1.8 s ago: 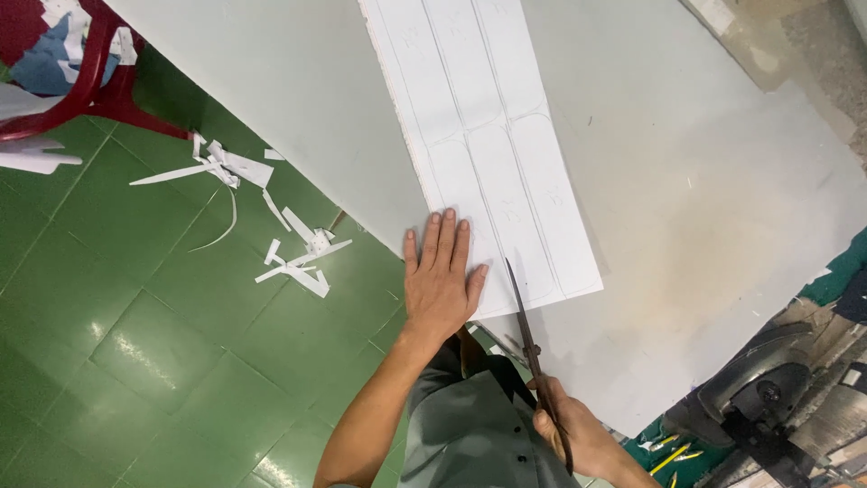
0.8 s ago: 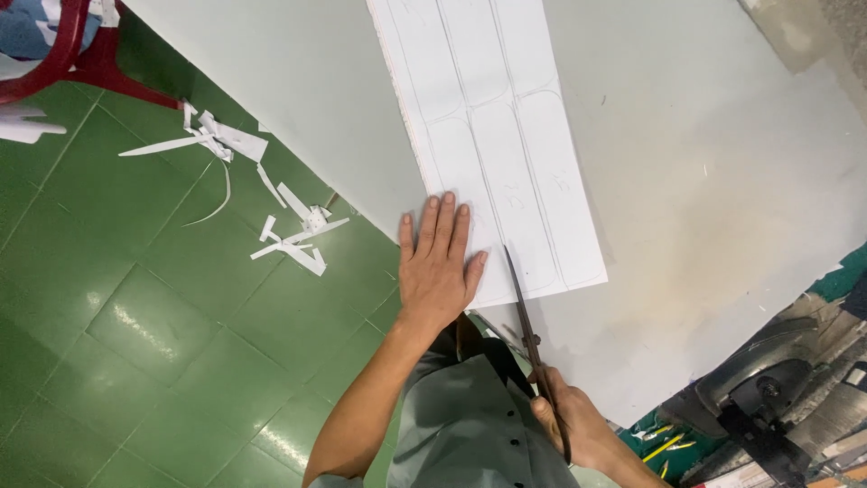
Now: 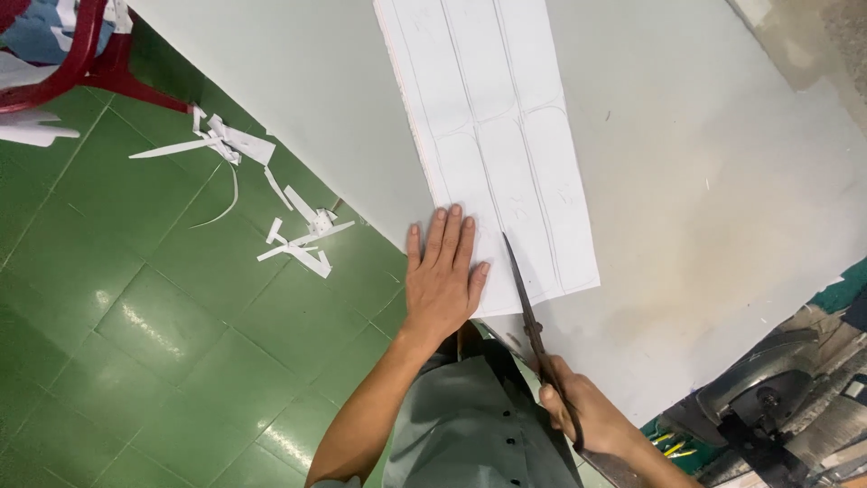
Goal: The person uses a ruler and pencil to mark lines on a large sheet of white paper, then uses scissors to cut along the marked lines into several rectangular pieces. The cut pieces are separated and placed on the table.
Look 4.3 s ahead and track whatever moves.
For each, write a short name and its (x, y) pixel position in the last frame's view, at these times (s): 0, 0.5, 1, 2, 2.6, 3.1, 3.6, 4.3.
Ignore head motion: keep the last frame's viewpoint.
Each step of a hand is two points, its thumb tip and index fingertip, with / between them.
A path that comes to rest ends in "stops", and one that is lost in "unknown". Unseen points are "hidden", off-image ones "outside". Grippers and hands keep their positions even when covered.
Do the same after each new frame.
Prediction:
large black scissors: (532, 328) (531, 327) (530, 324) (519, 281) (513, 255) (523, 302) (525, 297) (508, 255)
white paper sheet with pencil outlines: (496, 125) (489, 118) (487, 118) (481, 119) (482, 121) (492, 171) stops
left hand: (489, 263)/(471, 217) (478, 215)/(468, 168) (480, 216)/(467, 166) (475, 211)/(456, 163) (476, 213)/(457, 164) (462, 178)/(452, 131) (462, 177)/(451, 129) (457, 174)/(450, 128)
right hand: (539, 386)/(529, 378) (540, 384)/(526, 363) (531, 376)/(525, 364) (515, 334)/(516, 337) (517, 311)/(511, 314) (524, 355)/(520, 349) (528, 352)/(530, 360) (503, 304)/(505, 308)

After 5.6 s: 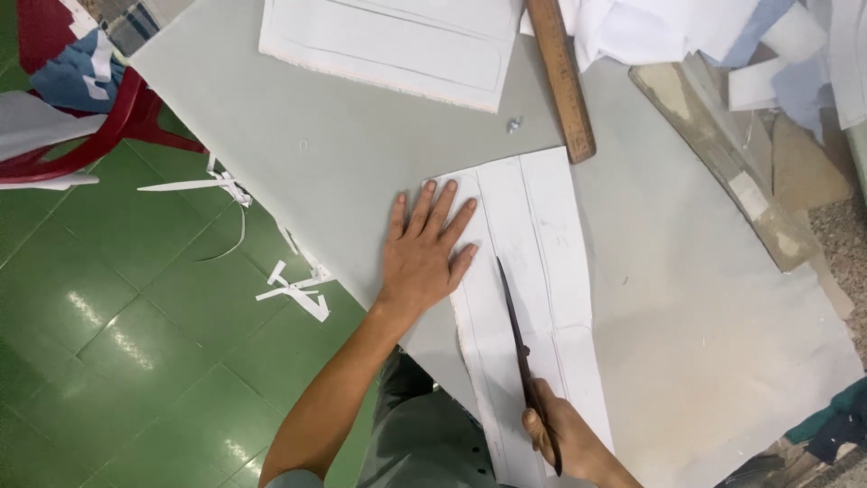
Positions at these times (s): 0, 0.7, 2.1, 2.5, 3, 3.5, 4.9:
large black scissors: (522, 351) (521, 348) (515, 311) (508, 278) (508, 268) (612, 326) (540, 484)
white paper sheet with pencil outlines: (526, 323) (523, 322) (523, 315) (525, 311) (527, 313) (545, 316) (518, 290)
narrow white paper strip: hidden hidden hidden hidden hidden (407, 242) (426, 277)
left hand: (475, 245)/(475, 199) (477, 246)/(475, 198) (474, 244)/(470, 196) (471, 244)/(461, 193) (472, 243)/(462, 194) (357, 142)/(311, 75) (522, 404)/(511, 363)
right hand: (522, 412)/(521, 411) (517, 400)/(518, 405) (508, 362)/(507, 364) (503, 329)/(503, 323) (512, 321)/(503, 326) (585, 381)/(589, 371) outside

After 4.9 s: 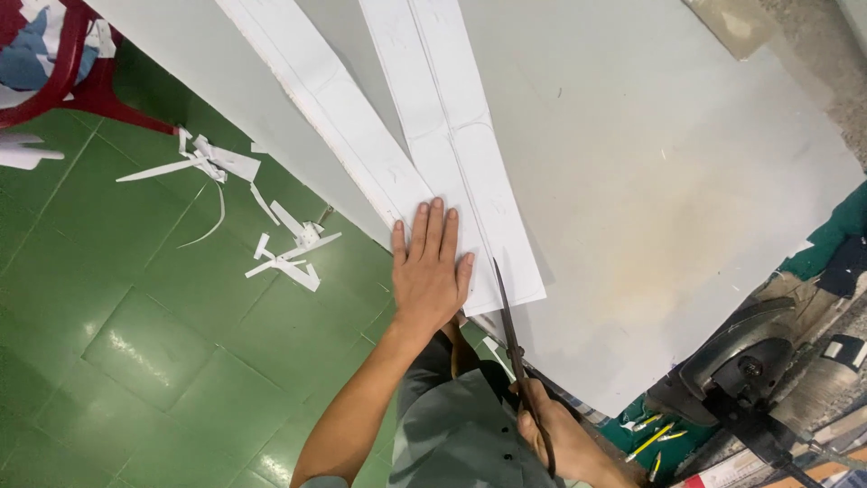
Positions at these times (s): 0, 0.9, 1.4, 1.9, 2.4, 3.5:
large black scissors: (515, 352) (519, 350) (525, 346) (522, 346) (522, 337) (508, 295)
white paper sheet with pencil outlines: (450, 130) (451, 133) (452, 130) (457, 146) stops
left hand: (472, 252)/(454, 208) (472, 253)/(454, 210) (474, 253)/(455, 209) (468, 235)/(448, 190) stops
right hand: (515, 408)/(507, 393) (518, 401)/(516, 395) (529, 402)/(522, 392) (526, 398)/(519, 391) (522, 388)/(518, 378) (502, 345)/(505, 349)

